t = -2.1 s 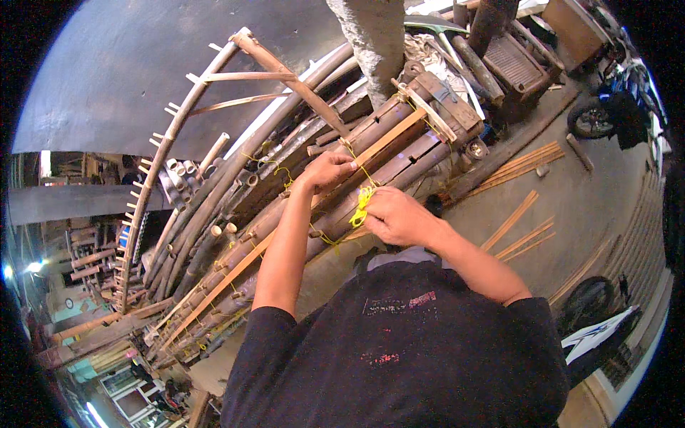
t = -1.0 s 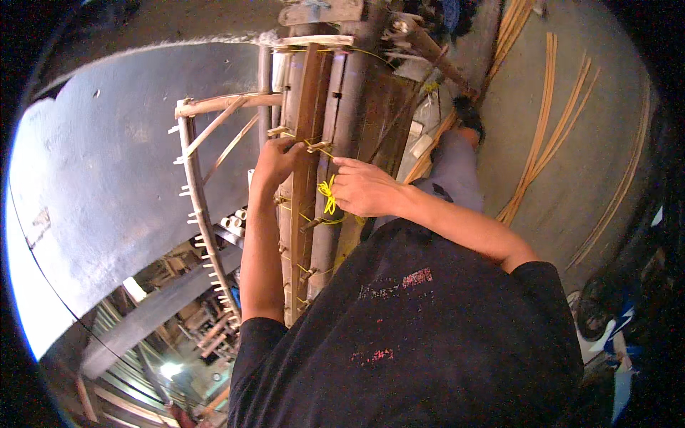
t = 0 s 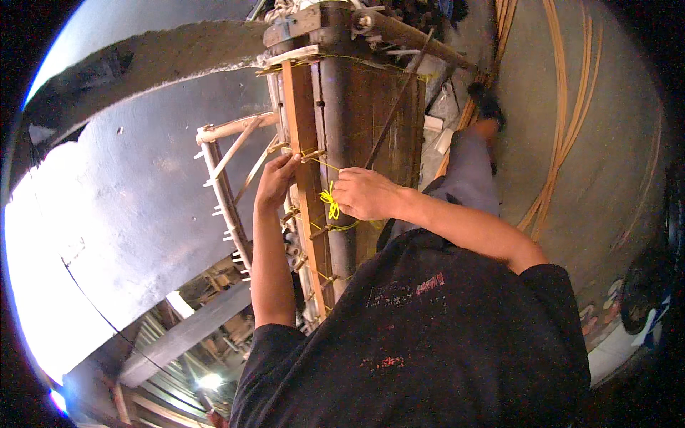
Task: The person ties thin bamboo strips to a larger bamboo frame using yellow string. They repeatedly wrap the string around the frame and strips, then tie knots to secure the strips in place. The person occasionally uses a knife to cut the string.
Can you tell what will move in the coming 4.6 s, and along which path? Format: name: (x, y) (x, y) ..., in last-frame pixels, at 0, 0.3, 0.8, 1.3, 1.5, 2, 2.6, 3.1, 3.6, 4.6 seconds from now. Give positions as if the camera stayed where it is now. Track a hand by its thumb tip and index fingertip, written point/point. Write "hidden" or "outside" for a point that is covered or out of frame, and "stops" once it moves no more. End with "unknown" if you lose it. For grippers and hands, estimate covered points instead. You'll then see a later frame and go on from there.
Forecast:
yellow string bundle: (331, 202) (342, 192) (307, 132) (298, 113) (300, 108) (304, 106) (350, 102) (372, 135) (373, 140) (376, 96)
long flat bamboo strip: (304, 203) (305, 188) (315, 223) (316, 223) (317, 223) (319, 220) (326, 219) (324, 213) (321, 224) (293, 242)
left hand: (298, 155)/(305, 158) (285, 170)/(287, 169) (327, 230)/(325, 235) (327, 229)/(331, 233) (326, 229)/(331, 232) (328, 228)/(334, 230) (332, 227)/(335, 229) (327, 230)/(331, 233) (327, 229)/(332, 232) (287, 244)/(298, 246)
right hand: (340, 205)/(345, 200) (352, 200)/(357, 194) (308, 116)/(298, 110) (308, 120)/(308, 109) (310, 118)/(308, 108) (312, 115)/(310, 104) (331, 116)/(359, 128) (353, 148)/(368, 154) (356, 155)/(369, 156) (390, 126)/(403, 132)

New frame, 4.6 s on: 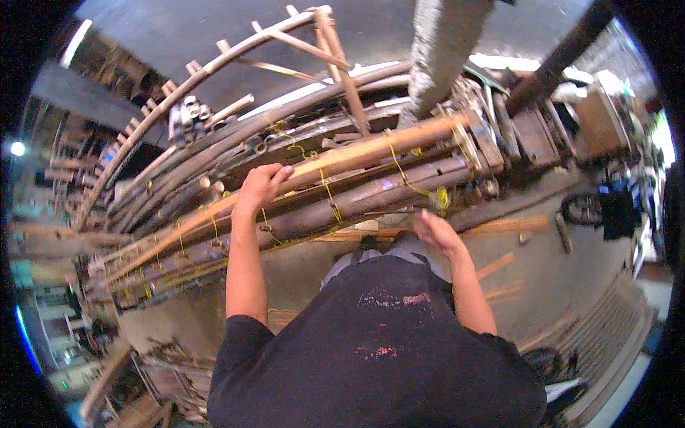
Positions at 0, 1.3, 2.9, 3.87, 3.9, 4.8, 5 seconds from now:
long flat bamboo strip: hidden (389, 300) hidden hidden hidden hidden (118, 270)
left hand: (292, 171)/(285, 179) (439, 309)/(437, 303) (372, 333)/(368, 335) (221, 336)/(224, 334) (214, 338)/(218, 335) (111, 298)/(114, 296) (103, 273)/(108, 274)
right hand: (426, 215)/(420, 222) (398, 305)/(400, 304) (387, 243)/(387, 235) (225, 294)/(232, 290) (222, 297)/(229, 292) (116, 298)/(114, 288) (117, 287)/(116, 278)

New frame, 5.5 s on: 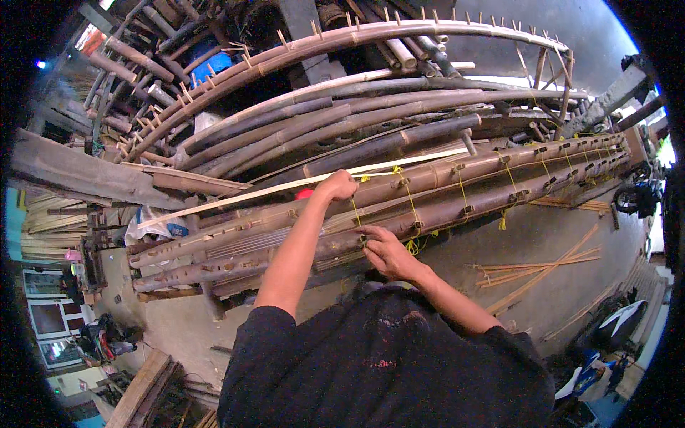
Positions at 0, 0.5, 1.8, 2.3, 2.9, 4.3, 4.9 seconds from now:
yellow string bundle: (363, 178) (374, 228) hidden hidden (385, 254) hidden hidden
yellow string bundle: (397, 170) (397, 170) (401, 169) (429, 176) (467, 247) hidden hidden
yellow string bundle: hidden hidden hidden hidden hidden (502, 201) (483, 254)
left hand: (358, 187)/(347, 193) (365, 221)/(366, 218) (396, 169)/(385, 178) (412, 182)/(414, 184) (454, 258)/(445, 260) (512, 215)/(510, 213) (465, 268)/(460, 265)
right hand: (366, 252)/(366, 246) (350, 171)/(355, 179) (423, 236)/(431, 217) (426, 218)/(422, 218) (373, 157)/(382, 161) (423, 129)/(424, 131) (492, 150)/(499, 143)

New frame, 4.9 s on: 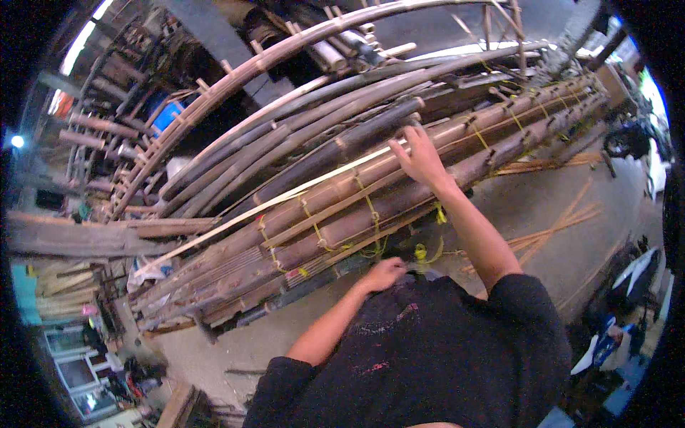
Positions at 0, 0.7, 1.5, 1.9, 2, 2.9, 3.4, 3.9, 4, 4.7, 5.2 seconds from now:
yellow string bundle: hidden hidden (484, 213) (491, 222) (494, 224) (452, 238) hidden hidden hidden hidden hidden
yellow string bundle: hidden hidden hidden hidden hidden hidden hidden (488, 85) (509, 134) hidden hidden
left hand: (404, 272)/(401, 268) (398, 139)/(390, 145) (478, 201)/(473, 200) (486, 207)/(480, 206) (489, 207)/(483, 205) (452, 231)/(442, 227) (449, 116)/(445, 125) (520, 135)/(520, 140) (539, 152)/(539, 156) (501, 200)/(493, 203) (491, 102)/(488, 107)
right hand: (393, 144)/(405, 132) (439, 200)/(443, 190) (386, 119)/(390, 116) (396, 115)/(397, 113) (391, 116)/(394, 113) (489, 156)/(495, 150) (501, 143)/(498, 147) (438, 89)/(438, 94) (427, 103)/(428, 108) (515, 133)/(521, 122) (534, 114)/(530, 122)

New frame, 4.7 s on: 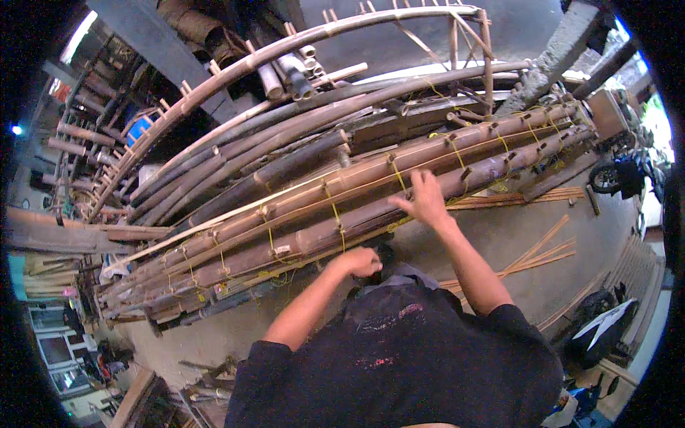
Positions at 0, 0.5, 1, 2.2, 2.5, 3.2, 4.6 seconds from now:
yellow string bundle: hidden (431, 229) (435, 195) hidden hidden hidden hidden
yellow string bundle: hidden hidden hidden (448, 104) (462, 147) (486, 188) (487, 217)
left hand: (381, 262)/(376, 262) (389, 145)/(386, 151) (434, 198)/(434, 197) (444, 113)/(444, 116) (478, 147)/(476, 146) (505, 192)/(498, 194) (475, 187)/(466, 184)
right hand: (400, 190)/(413, 175) (415, 170)/(412, 180) (349, 128)/(354, 131) (477, 150)/(469, 151) (424, 105)/(424, 110) (466, 84)/(464, 79) (505, 175)/(505, 170)

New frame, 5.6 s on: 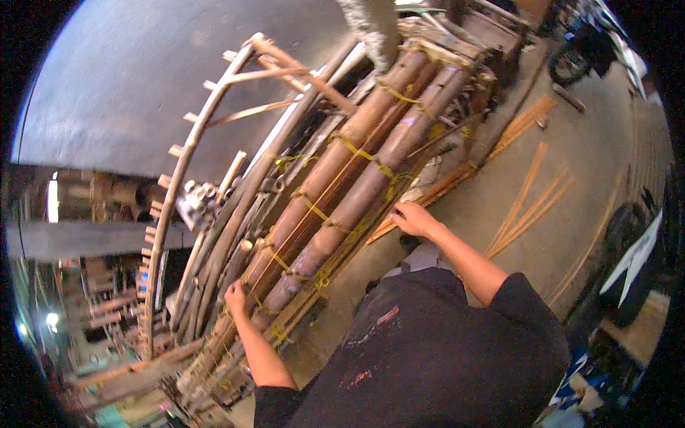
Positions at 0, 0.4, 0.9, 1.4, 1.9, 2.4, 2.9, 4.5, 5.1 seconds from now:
yellow string bundle: hidden hidden hidden (209, 292) (192, 312) (215, 321) (229, 279) (225, 292) hidden
long knife with black handle: hidden hidden hidden hidden (463, 33) (501, 100) (275, 268) (247, 286) (258, 306)
left hand: (239, 281)/(240, 284) (238, 282)/(238, 283) (229, 280)/(234, 280) (207, 304)/(208, 303) (201, 308)/(205, 309) (214, 323)/(210, 323) (228, 282)/(228, 281) (244, 291)/(244, 286) (259, 298)/(258, 296)
right hand: (391, 217)/(396, 211) (409, 210)/(412, 205) (475, 160)/(476, 166) (461, 54)/(466, 51) (480, 43)/(481, 33) (516, 112)/(512, 115) (315, 309)/(307, 282) (272, 314)/(260, 287) (280, 337)/(270, 310)

